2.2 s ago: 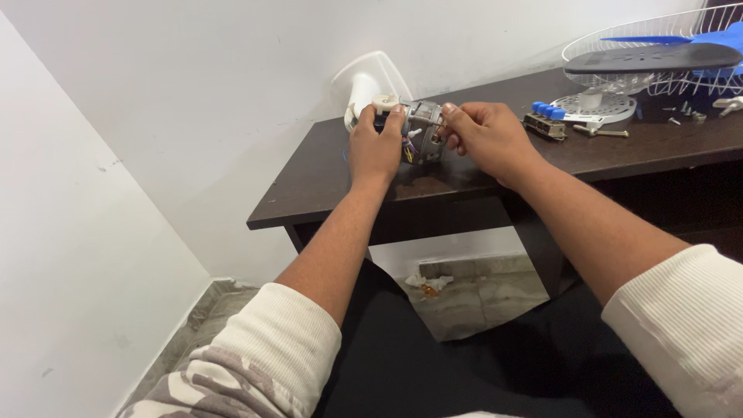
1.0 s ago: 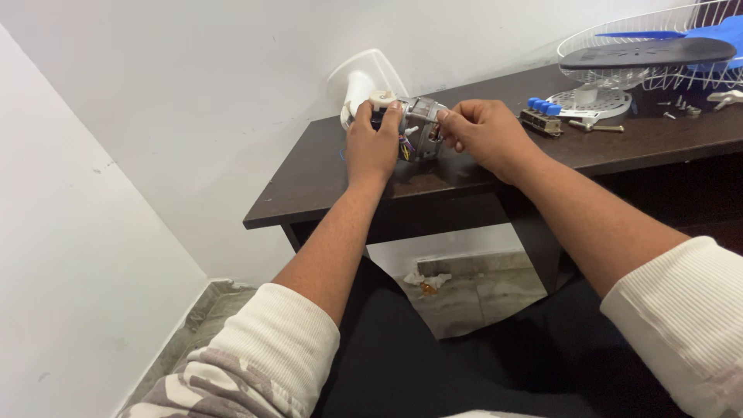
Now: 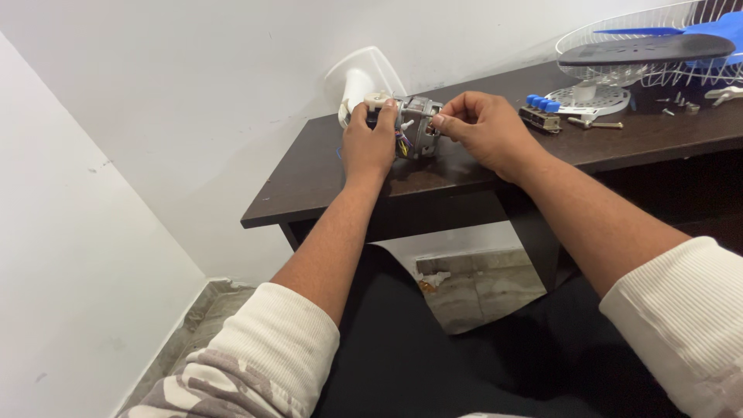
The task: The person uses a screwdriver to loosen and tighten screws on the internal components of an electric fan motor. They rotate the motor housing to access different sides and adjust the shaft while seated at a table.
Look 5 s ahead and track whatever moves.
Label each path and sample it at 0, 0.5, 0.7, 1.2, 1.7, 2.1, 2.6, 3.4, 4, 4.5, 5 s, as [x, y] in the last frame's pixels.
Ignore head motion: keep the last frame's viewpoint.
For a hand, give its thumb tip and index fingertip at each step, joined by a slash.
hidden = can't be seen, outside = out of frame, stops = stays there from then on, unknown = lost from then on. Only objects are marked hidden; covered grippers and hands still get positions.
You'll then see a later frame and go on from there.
right hand: [438, 118]/[443, 125] [437, 116]/[442, 126] [436, 109]/[437, 127] [439, 110]/[441, 134] [441, 112]/[445, 131] [442, 108]/[446, 130] [439, 113]/[443, 129] [437, 111]/[445, 121] [439, 116]/[447, 119] [439, 115]/[455, 108] [442, 112]/[449, 115]

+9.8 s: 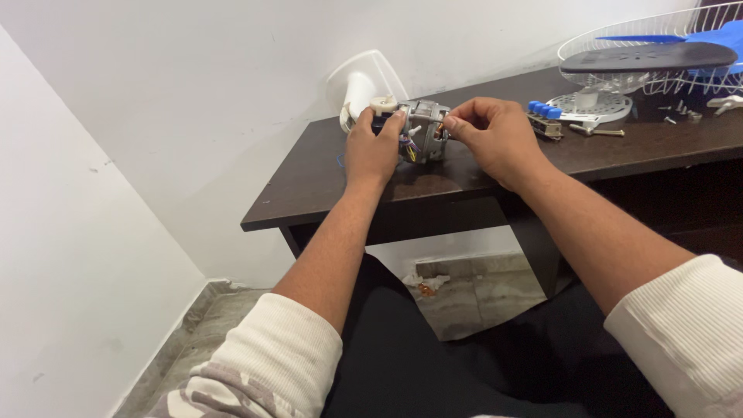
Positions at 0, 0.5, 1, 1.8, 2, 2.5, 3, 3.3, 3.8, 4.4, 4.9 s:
long thin motor bolt: [427, 118] [427, 121] [429, 122] [426, 121] [428, 121] [428, 123] [428, 123] [421, 128] [428, 127] [441, 130] [434, 131]
left hand: [398, 114]/[385, 114] [400, 116]/[392, 112] [400, 117]/[393, 112] [399, 116]/[390, 112] [400, 115]/[391, 111] [399, 119]/[392, 114] [398, 121]/[377, 109] [396, 122]/[388, 108] [409, 121]/[391, 113] [414, 125]/[392, 112] [411, 128]/[392, 112]
right hand: [446, 122]/[449, 126] [445, 124]/[452, 134] [447, 115]/[445, 136] [443, 124]/[451, 129] [446, 118]/[448, 129] [443, 119]/[448, 135] [445, 118]/[451, 136] [438, 127]/[449, 136] [442, 127]/[447, 140] [503, 87]/[499, 93] [454, 120]/[453, 143]

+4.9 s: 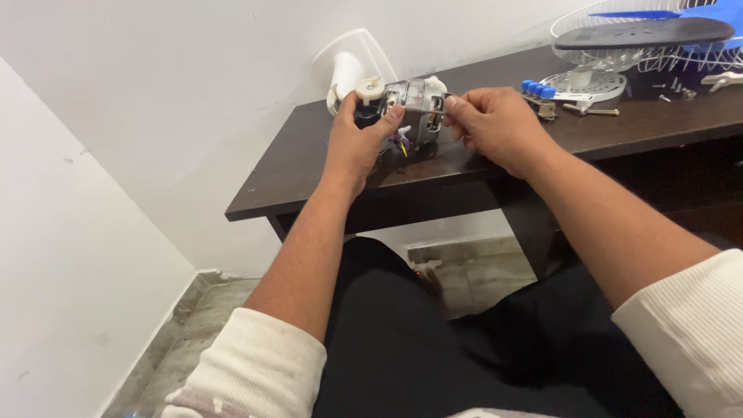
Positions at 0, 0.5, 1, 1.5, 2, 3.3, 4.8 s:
right hand: [448, 99]/[447, 124] [439, 114]/[445, 130] [446, 112]/[451, 123] [445, 116]/[456, 121] [446, 116]/[452, 120] [465, 139]/[472, 153] [440, 332]/[458, 325]

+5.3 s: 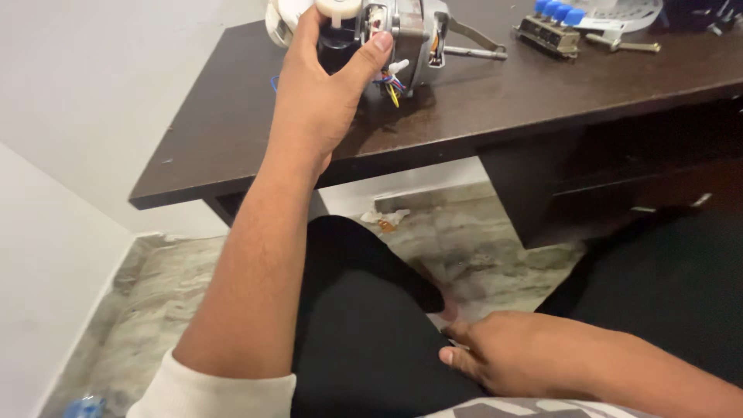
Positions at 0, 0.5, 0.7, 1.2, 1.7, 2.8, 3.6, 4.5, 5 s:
grey metal fan motor: [395, 41] [389, 54] [393, 63] [395, 79] [395, 95] [391, 95] [393, 89] [392, 85] [388, 40]
left hand: [384, 41]/[357, 17] [385, 48]/[357, 26] [384, 55]/[357, 34] [392, 48]/[365, 29] [388, 66]/[367, 44] [386, 59]/[365, 60] [387, 59]/[361, 43] [383, 62]/[364, 33] [371, 36]/[353, 24]
right hand: [442, 358]/[452, 346] [472, 355]/[488, 348] [480, 352]/[494, 345] [496, 349]/[498, 348] [497, 355]/[512, 365] [504, 351]/[514, 365] [503, 350]/[516, 365] [602, 287]/[605, 310] [583, 330]/[585, 329]

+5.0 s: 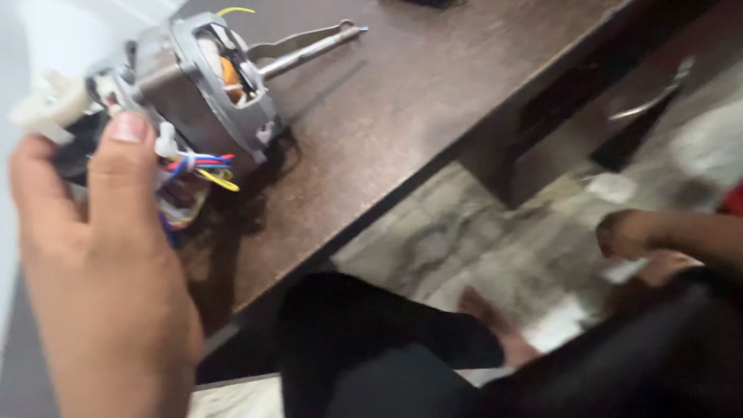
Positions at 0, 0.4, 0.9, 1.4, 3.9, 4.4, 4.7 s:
grey metal fan motor: [180, 104] [20, 53] outside outside [105, 85] [63, 86] [72, 97]
left hand: [127, 130]/[105, 108] outside outside outside [9, 86]/[3, 94] outside/[4, 92] outside/[7, 85]
right hand: [610, 256]/[611, 252] [505, 304]/[510, 307] [492, 282]/[497, 285] [498, 284]/[502, 286] unknown

